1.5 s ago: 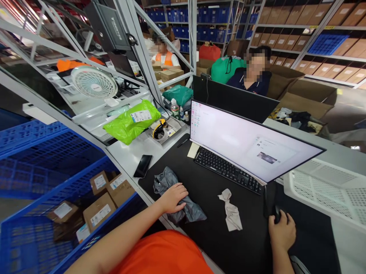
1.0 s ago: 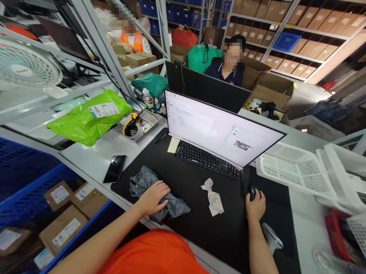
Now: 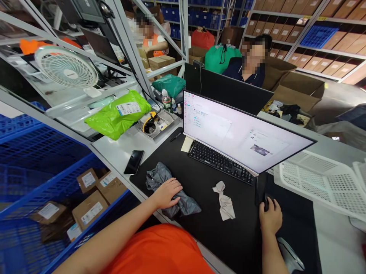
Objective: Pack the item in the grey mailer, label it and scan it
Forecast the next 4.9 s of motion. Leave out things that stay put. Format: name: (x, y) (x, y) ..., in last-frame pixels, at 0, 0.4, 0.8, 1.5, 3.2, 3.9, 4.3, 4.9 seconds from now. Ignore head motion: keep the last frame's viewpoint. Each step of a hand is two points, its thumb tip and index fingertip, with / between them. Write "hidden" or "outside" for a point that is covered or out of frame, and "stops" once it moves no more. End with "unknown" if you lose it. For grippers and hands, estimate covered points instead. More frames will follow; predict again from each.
grey plastic mailer: (173, 193) (173, 193) (173, 193) (173, 193) (166, 197) (180, 196) (183, 198) (179, 198)
grey handheld barcode scanner: (290, 256) (290, 256) (290, 256) (290, 256) (275, 250) (214, 212) (207, 212) (266, 243)
left hand: (179, 198)/(183, 190) (178, 198)/(183, 191) (178, 198)/(183, 191) (179, 198)/(183, 191) (160, 210)/(170, 211) (169, 208)/(176, 213) (172, 212)/(182, 220) (169, 210)/(179, 213)
right hand: (264, 203)/(268, 198) (263, 203)/(268, 198) (263, 203)/(268, 198) (265, 203)/(270, 198) (264, 235)/(267, 238) (205, 220)/(202, 211) (198, 219)/(195, 216) (256, 234)/(259, 232)

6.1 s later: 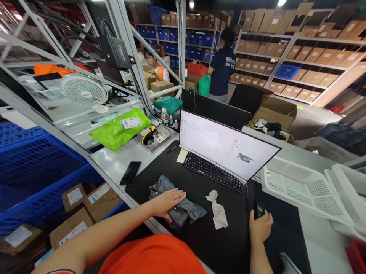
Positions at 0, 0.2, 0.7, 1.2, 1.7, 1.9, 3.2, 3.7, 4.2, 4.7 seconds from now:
left hand: (171, 220)/(186, 196) (174, 212)/(184, 192) (172, 192)/(173, 183) (170, 192)/(173, 183) stops
right hand: (254, 208)/(267, 208) (254, 210)/(266, 209) (254, 210)/(264, 207) (254, 210)/(263, 206) (255, 210)/(263, 206) (254, 210)/(266, 208) (255, 210)/(263, 206) (255, 211)/(263, 207) (253, 210)/(261, 206) (253, 210)/(258, 205)

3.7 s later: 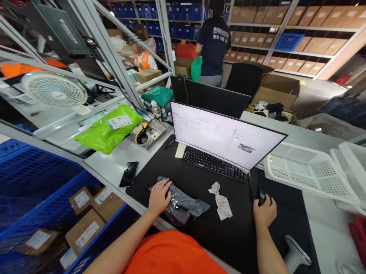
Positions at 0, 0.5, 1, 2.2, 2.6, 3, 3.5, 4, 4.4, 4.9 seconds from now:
left hand: (169, 192)/(172, 183) (169, 193)/(173, 183) (169, 192)/(173, 183) (191, 174)/(191, 171) (192, 165)/(188, 156) (196, 164)/(193, 155) (198, 164)/(195, 155) (195, 169)/(198, 163) (194, 169)/(198, 163) (177, 187)/(178, 186)
right hand: (259, 200)/(267, 196) (257, 199)/(265, 194) (257, 199)/(262, 193) (261, 200)/(266, 196) (262, 201)/(274, 199) (208, 171)/(208, 167) (206, 167)/(206, 166) (204, 166)/(204, 161) (208, 167)/(212, 160) (260, 197)/(268, 193)

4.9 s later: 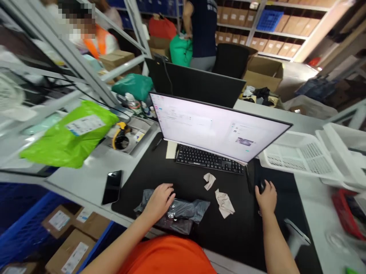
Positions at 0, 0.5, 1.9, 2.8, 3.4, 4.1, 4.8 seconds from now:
grey plastic mailer: (174, 211) (175, 211) (185, 211) (185, 213) (178, 217) (179, 218) (181, 219)
grey handheld barcode scanner: (296, 237) hidden (296, 239) (223, 234) (290, 241) (295, 239) (295, 239)
black computer mouse: (262, 186) (259, 188) (266, 191) (266, 191) (266, 191) (267, 193) (262, 187)
left hand: (173, 194)/(173, 191) (165, 207)/(168, 195) (168, 215)/(184, 214) (174, 227)/(186, 232) (165, 227)/(176, 207) (170, 210)/(169, 197) (167, 207)/(169, 198)
right hand: (257, 186)/(264, 181) (256, 188)/(261, 181) (282, 224)/(279, 226) (221, 256)/(220, 251) (276, 235)/(282, 239) (262, 200)/(276, 195) (258, 189)/(265, 182)

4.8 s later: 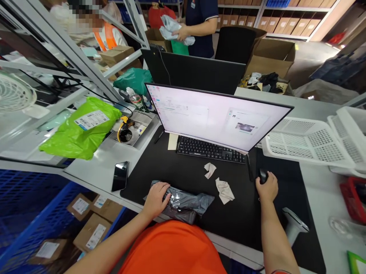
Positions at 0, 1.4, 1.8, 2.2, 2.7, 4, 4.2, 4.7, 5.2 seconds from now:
right hand: (259, 178)/(267, 171) (256, 177)/(260, 171) (256, 177)/(260, 171) (258, 177)/(261, 171) (260, 176)/(263, 171) stops

